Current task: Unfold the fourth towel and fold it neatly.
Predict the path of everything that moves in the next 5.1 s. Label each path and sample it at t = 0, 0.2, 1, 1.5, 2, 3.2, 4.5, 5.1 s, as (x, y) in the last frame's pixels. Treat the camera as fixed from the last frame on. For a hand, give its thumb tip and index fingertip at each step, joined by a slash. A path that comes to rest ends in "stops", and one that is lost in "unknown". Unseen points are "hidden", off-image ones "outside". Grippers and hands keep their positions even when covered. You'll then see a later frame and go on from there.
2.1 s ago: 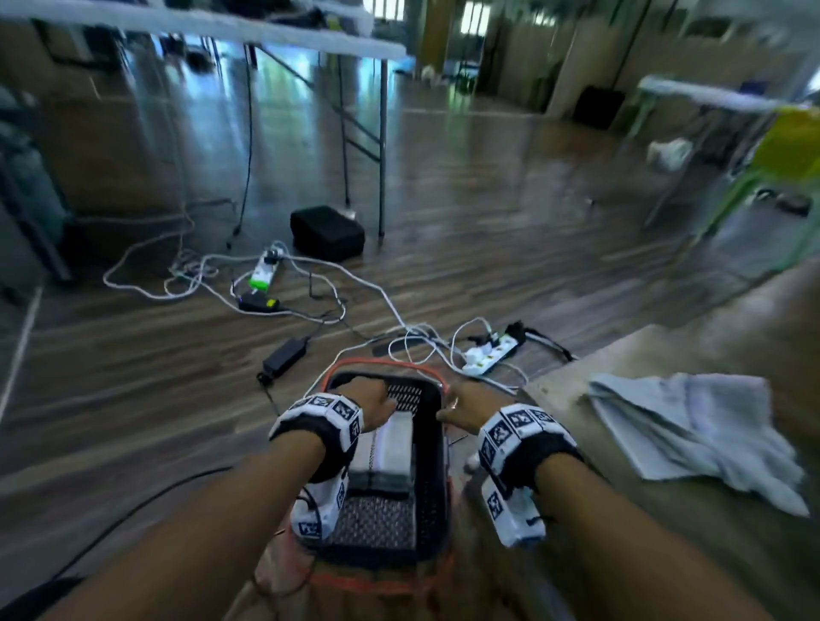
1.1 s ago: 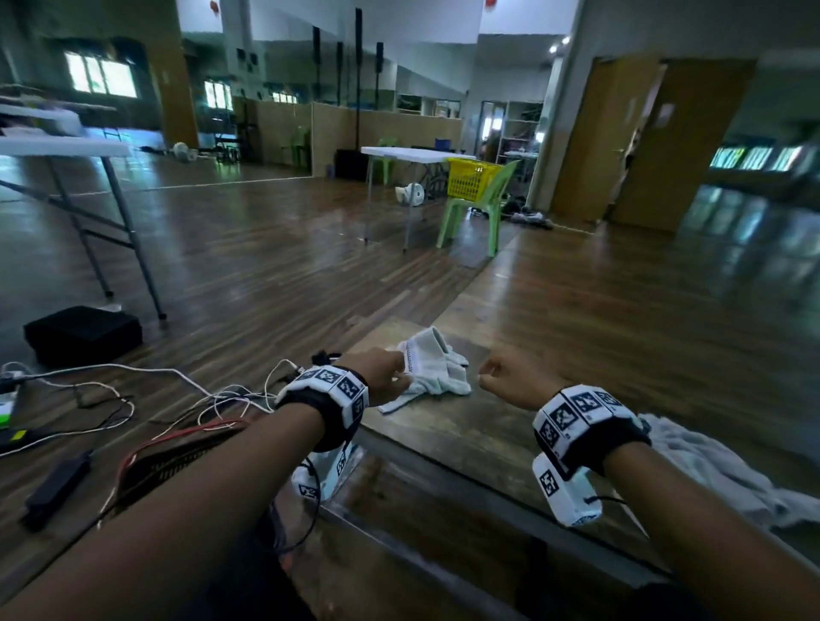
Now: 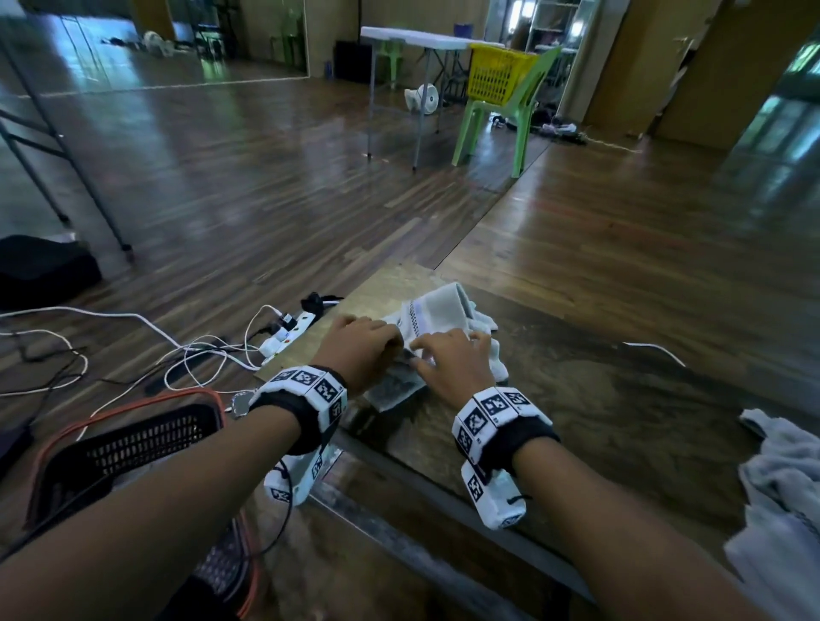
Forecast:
white towel with checkered stripe: (433, 327) (429, 352) (698, 474) (789, 509) (763, 522) (739, 435) hidden hidden
left hand: (395, 343)/(400, 342) (429, 320)/(429, 322) (672, 185)/(699, 189) (793, 303)/(773, 270) outside outside unknown
right hand: (412, 353)/(409, 344) (443, 334)/(444, 341) outside outside outside outside unknown

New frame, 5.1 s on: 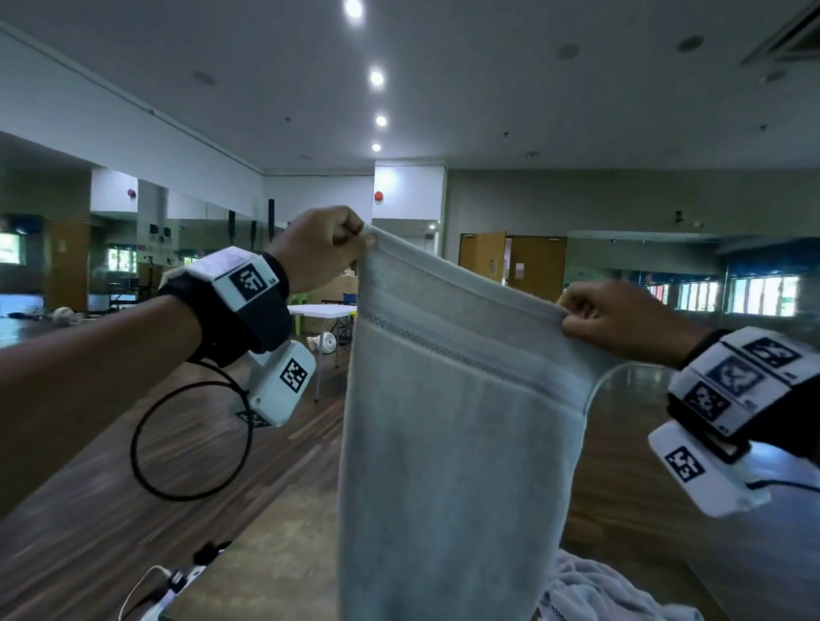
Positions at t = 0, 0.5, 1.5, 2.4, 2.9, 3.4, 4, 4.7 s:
white towel with checkered stripe: (459, 435) (425, 429) (416, 583) (424, 595) (426, 603) (426, 603) (425, 601) (429, 528)
left hand: (374, 232)/(367, 240) (342, 242)/(338, 247) (351, 488)/(345, 480) (353, 601)/(352, 605) outside outside outside (350, 448)/(348, 450)
right hand: (555, 318)/(551, 318) (577, 323)/(575, 324) (506, 504)/(499, 501) outside outside outside outside (540, 469)/(533, 466)

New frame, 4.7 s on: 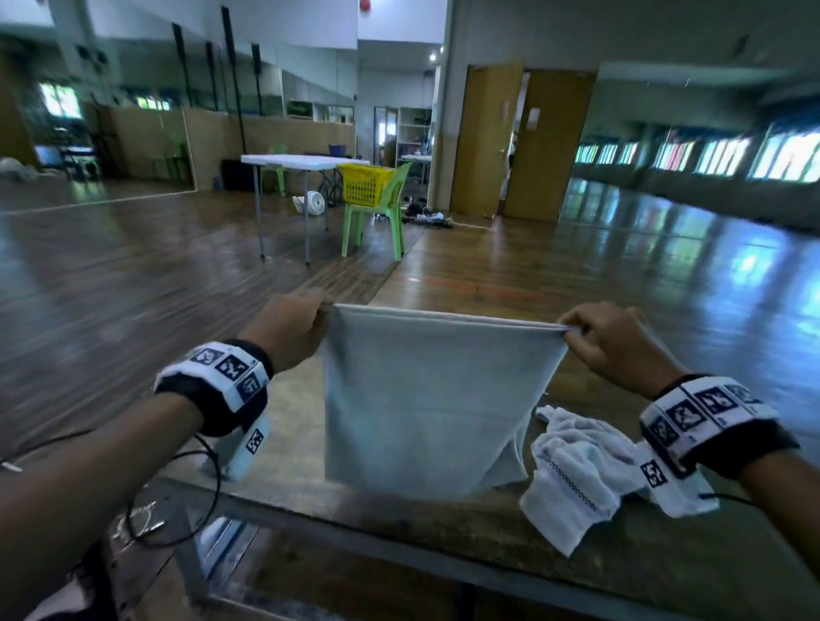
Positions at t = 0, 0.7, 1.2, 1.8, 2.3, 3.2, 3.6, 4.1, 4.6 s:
white towel with checkered stripe: (429, 399) (435, 377) (428, 448) (409, 475) (408, 476) (406, 479) (406, 480) (407, 479) (420, 473)
left hand: (328, 309)/(325, 312) (311, 265)/(310, 279) (311, 308)/(306, 313) (316, 463)/(319, 460) (313, 508)/(315, 503) (310, 490)/(309, 491) (304, 523)/(307, 512) (300, 529)/(307, 514) (318, 455)/(317, 452)
right hand: (570, 335)/(562, 331) (617, 310)/(614, 312) (567, 348)/(563, 348) (523, 497)/(512, 490) (522, 528)/(508, 516) (514, 503)/(503, 500) (513, 532)/(502, 519) (516, 536)/(501, 521) (533, 463)/(526, 461)

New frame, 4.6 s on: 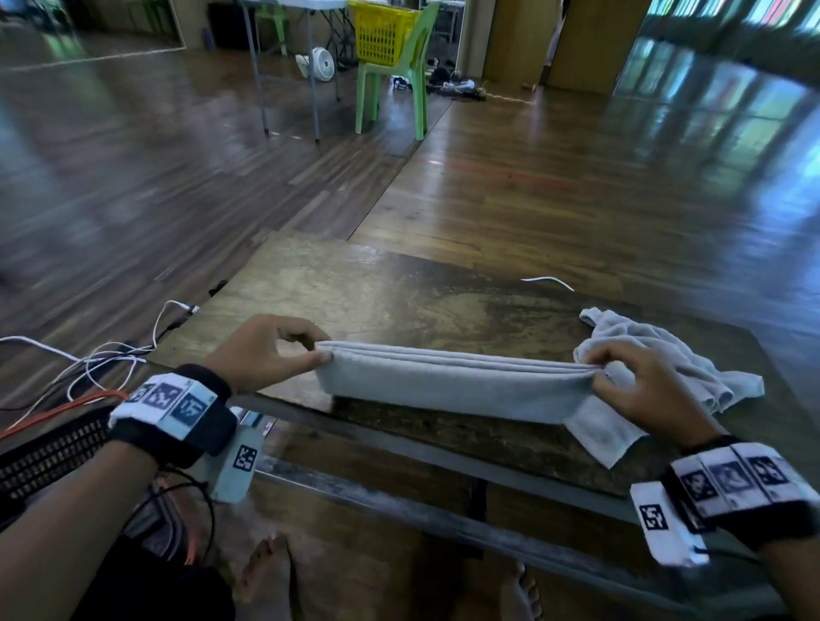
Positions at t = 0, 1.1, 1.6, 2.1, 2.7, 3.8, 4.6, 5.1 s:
white towel with checkered stripe: (455, 382) (448, 365) (449, 368) (449, 395) (445, 388) (416, 370) (456, 391) (431, 378)
left hand: (333, 356)/(331, 353) (353, 332)/(354, 328) (353, 334)/(348, 335) (353, 334)/(353, 334) (435, 396)/(427, 367) (483, 487)/(482, 447) (453, 413)/(436, 413) (379, 352)/(373, 359)
right hand: (591, 375)/(582, 372) (556, 357)/(544, 352) (561, 353)/(559, 354) (549, 358)/(543, 358) (479, 399)/(476, 367) (520, 372)/(521, 374) (531, 362)/(518, 347) (437, 314)/(438, 320)

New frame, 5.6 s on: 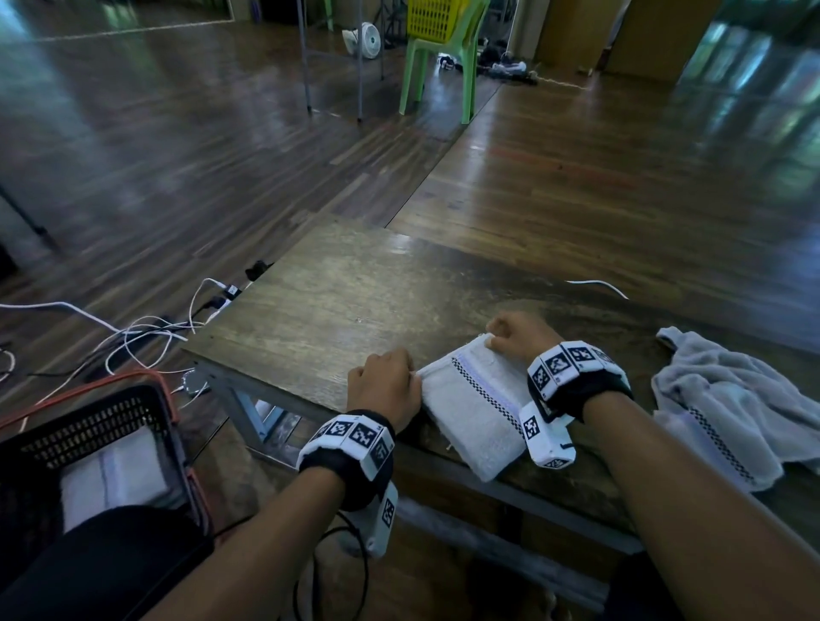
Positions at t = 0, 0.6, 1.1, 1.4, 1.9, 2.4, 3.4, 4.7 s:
white towel with checkered stripe: (477, 405) (474, 448) (476, 444) (477, 443) (479, 437) (482, 441) (478, 443) (542, 481)
left hand: (418, 370)/(411, 369) (437, 385)/(446, 379) (434, 374)/(431, 375) (435, 374)/(433, 374) (429, 369)/(427, 370) (464, 415)/(452, 377) (433, 408)/(406, 400) (440, 380)/(436, 358)
right hand: (487, 340)/(489, 336) (515, 403)/(510, 394) (518, 394)/(519, 388) (519, 390)/(525, 389) (519, 383)/(518, 381) (490, 408)/(501, 376) (522, 411)/(533, 446) (636, 410)/(609, 407)

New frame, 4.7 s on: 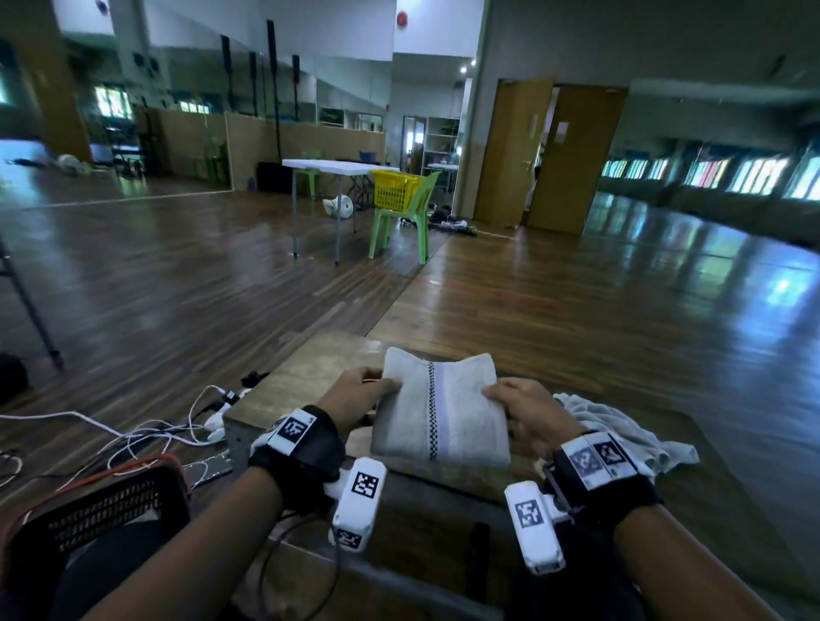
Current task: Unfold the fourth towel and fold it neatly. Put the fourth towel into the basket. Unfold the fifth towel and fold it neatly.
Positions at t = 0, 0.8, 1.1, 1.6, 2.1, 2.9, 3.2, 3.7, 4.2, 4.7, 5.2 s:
white towel with checkered stripe: (439, 408) (159, 428) (40, 510) (93, 579) (107, 542) (110, 556) (114, 558) (107, 554) (107, 554) hidden hidden
left hand: (399, 379)/(397, 375) (67, 426)/(70, 411) outside (33, 603)/(42, 596) (60, 561)/(71, 550) (93, 560)/(78, 549) (97, 563)/(79, 551) (87, 487)/(68, 499) (213, 348)/(196, 346) (449, 377)/(434, 369) (567, 482)/(561, 475)
right hand: (483, 389)/(476, 393) (218, 381)/(210, 384) (110, 449)/(104, 449) (136, 541)/(136, 546) (138, 515)/(140, 518) (123, 547)/(131, 519) (123, 553)/(131, 523) (145, 472)/(158, 466) (269, 350)/(281, 344) (508, 391)/(513, 396) (621, 503)/(611, 493)

